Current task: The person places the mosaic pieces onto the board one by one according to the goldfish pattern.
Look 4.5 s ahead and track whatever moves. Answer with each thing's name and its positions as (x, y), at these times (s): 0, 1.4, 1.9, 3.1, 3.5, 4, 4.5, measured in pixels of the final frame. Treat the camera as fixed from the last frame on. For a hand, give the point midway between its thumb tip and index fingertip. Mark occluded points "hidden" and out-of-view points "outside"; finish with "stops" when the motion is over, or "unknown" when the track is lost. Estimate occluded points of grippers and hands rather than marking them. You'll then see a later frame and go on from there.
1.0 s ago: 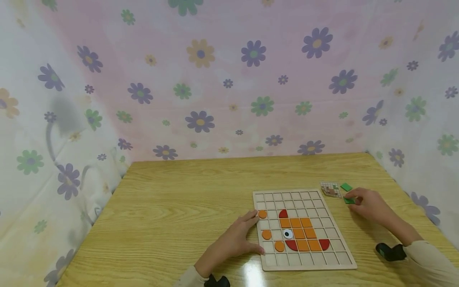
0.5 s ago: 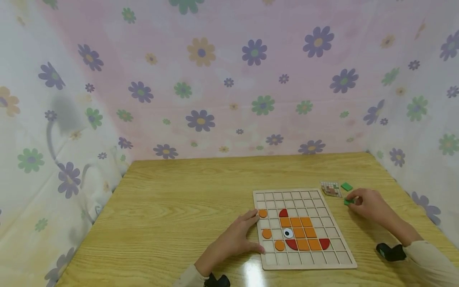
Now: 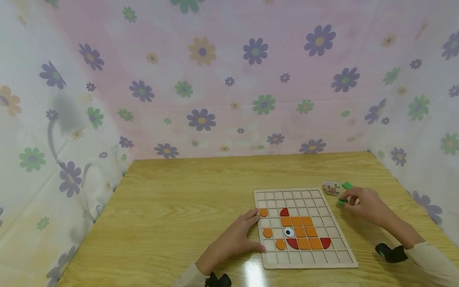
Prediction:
green square tile: (342, 202) (313, 204) (310, 203) stops
right hand: (346, 205) (318, 205) (315, 205) (336, 193) (348, 187) (353, 188) (347, 192)

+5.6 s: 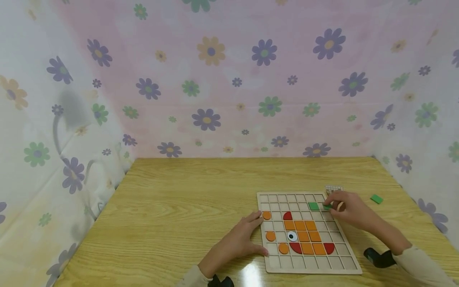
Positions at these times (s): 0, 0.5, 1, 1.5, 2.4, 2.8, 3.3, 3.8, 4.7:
green square tile: (327, 207) (324, 211) (320, 217) stops
right hand: (332, 209) (327, 214) (323, 219) (323, 219) (329, 213) (343, 205) (363, 202) (377, 201) (378, 203)

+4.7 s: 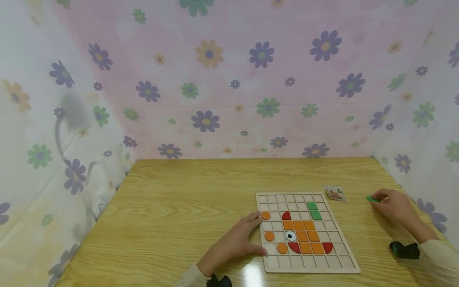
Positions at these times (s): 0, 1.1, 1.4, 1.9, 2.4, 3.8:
green square tile: (372, 199) (362, 205) (355, 205) (341, 209) (332, 212) (325, 215)
right hand: (376, 203) (368, 208) (361, 208) (349, 211) (340, 213) (333, 218)

